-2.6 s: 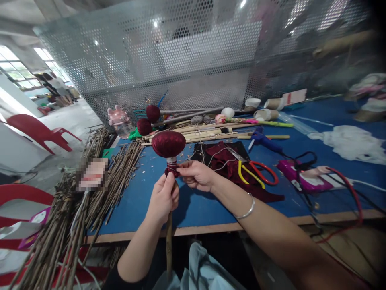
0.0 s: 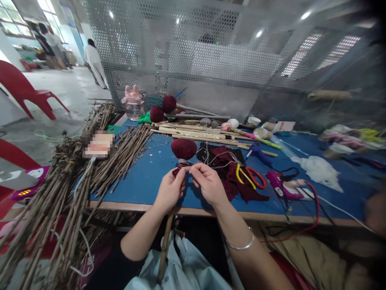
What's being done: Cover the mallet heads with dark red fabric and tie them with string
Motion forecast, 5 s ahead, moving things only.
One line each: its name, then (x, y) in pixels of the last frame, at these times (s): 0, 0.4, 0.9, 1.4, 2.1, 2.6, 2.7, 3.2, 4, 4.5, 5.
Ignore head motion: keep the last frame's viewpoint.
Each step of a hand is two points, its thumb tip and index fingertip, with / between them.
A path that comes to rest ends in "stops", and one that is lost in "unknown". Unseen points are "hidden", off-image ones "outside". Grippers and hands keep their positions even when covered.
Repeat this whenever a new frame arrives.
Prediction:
bamboo mallet with dark red fabric head: (182, 168) (181, 168) (182, 169) (179, 169) (180, 169) (180, 169) (181, 169) (180, 167) (194, 156) (189, 154) (194, 156)
thin gray string: (189, 168) (189, 174) (190, 169) (194, 171) (194, 171) (194, 171) (194, 171) (188, 173) (197, 158) stops
left hand: (186, 169)/(190, 170) (184, 171)/(182, 177) (184, 169)/(184, 181) (182, 168)/(182, 179) (182, 170)/(183, 180) (182, 170)/(182, 181) (182, 170)/(182, 181) (183, 168)/(180, 181) (195, 167)/(186, 163) (190, 164)/(182, 164) (190, 164)/(192, 170)
right hand: (192, 168)/(189, 174) (193, 174)/(193, 181) (192, 175)/(191, 169) (219, 162)/(226, 149) (221, 160)/(228, 149) (220, 163)/(230, 149) (221, 164)/(231, 149) (189, 180)/(190, 182) (197, 156)/(212, 167) (201, 156)/(202, 168) (197, 161)/(190, 157)

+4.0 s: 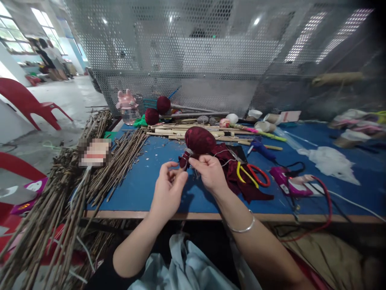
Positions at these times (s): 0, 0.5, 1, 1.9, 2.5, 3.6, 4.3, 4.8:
bamboo mallet with dark red fabric head: (186, 160) (180, 157) (185, 160) (194, 143) (187, 144) stops
thin gray string: (191, 160) (190, 159) (190, 160) (199, 143) (188, 154) (196, 151) stops
left hand: (187, 171)/(179, 167) (181, 168)/(174, 168) (181, 168)/(185, 174) (197, 147)/(195, 149) (186, 142)/(185, 155) (193, 149)/(190, 158) (191, 147)/(187, 159) (189, 147)/(186, 153)
right hand: (189, 159)/(207, 169) (192, 159)/(195, 172) (187, 165)/(182, 161) (203, 140)/(202, 143) (188, 154)/(187, 158) (199, 149)/(199, 153) (195, 152)/(196, 158) (196, 151)/(198, 156)

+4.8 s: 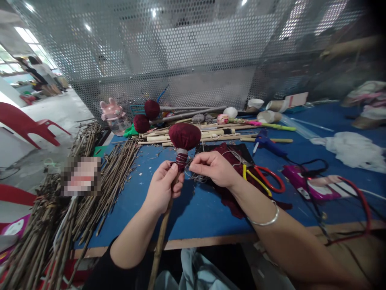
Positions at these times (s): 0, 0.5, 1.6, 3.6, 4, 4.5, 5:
bamboo mallet with dark red fabric head: (181, 160) (191, 168) (175, 172) (183, 169) (181, 167) (177, 166) (183, 167)
thin gray string: (189, 167) (197, 167) (186, 177) (188, 171) (185, 169) (184, 171) (187, 167)
left hand: (179, 164)/(178, 170) (187, 168)/(190, 179) (175, 181)/(182, 175) (178, 180)/(177, 166) (181, 183)/(176, 171) (177, 183)/(173, 173) (185, 185)/(174, 173)
right hand: (189, 168)/(192, 172) (195, 174)/(192, 171) (190, 179)/(188, 183) (186, 177)/(180, 173) (180, 175)/(180, 174) (184, 174)/(186, 173) (181, 175)/(179, 173)

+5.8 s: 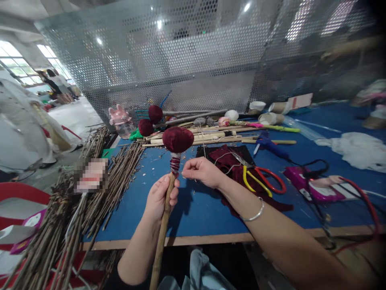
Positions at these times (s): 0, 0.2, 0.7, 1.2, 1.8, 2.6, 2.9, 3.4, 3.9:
bamboo mallet with dark red fabric head: (175, 165) (180, 166) (182, 165) (171, 162) (170, 161) (185, 165) (182, 164) (182, 164) (174, 166)
thin gray string: (182, 172) (184, 167) (186, 167) (179, 171) (179, 170) (189, 167) (186, 166) (186, 165) (181, 171)
left hand: (173, 176)/(177, 177) (177, 179)/(184, 181) (185, 184)/(177, 172) (172, 174)/(175, 174) (173, 175)/(173, 177) (180, 181)/(183, 178) (182, 182)/(178, 177) (177, 181)/(183, 179) (179, 180)/(172, 177)
right hand: (181, 173)/(185, 175) (182, 176)/(177, 171) (179, 174)/(178, 173) (181, 172)/(184, 175) (180, 172)/(183, 175) (181, 174)/(182, 173) (182, 172)/(184, 173) (182, 173)/(177, 168) (181, 174)/(184, 175)

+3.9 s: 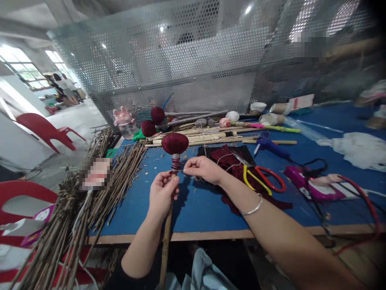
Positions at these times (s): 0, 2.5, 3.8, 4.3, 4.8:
bamboo mallet with dark red fabric head: (176, 164) (169, 149) (169, 149) (166, 147) (178, 146)
thin gray string: (182, 169) hidden (203, 105) (195, 174) (191, 173)
left hand: (180, 178)/(173, 175) (169, 150)/(174, 152) (169, 151)/(172, 153) (168, 148)/(172, 151) (179, 150)/(178, 158)

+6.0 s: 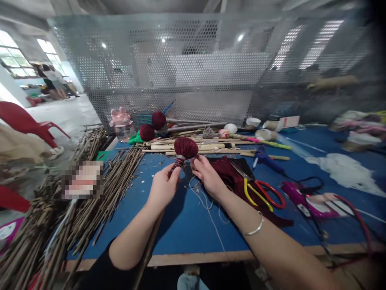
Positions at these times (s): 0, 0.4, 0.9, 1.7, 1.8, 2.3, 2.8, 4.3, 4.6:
bamboo mallet with dark red fabric head: (179, 163) (182, 167) (181, 161) (189, 163) (191, 164) (186, 164) (184, 161) (187, 158) (193, 163)
thin gray string: (195, 184) (203, 198) (197, 185) (204, 194) (205, 195) (199, 188) (198, 188) (200, 186) (205, 197)
left hand: (181, 167)/(183, 167) (184, 173)/(184, 166) (187, 170)/(178, 168) (191, 171)/(191, 177) (191, 171)/(192, 181) (191, 174)/(186, 173) (189, 171)/(184, 171) (188, 170)/(183, 168) (192, 172)/(194, 178)
right hand: (194, 160)/(193, 159) (182, 172)/(185, 180) (187, 166)/(192, 175) (191, 168)/(189, 169) (192, 168)/(190, 169) (190, 169)/(191, 170) (191, 169)/(194, 172) (190, 166)/(192, 169) (193, 166)/(190, 166)

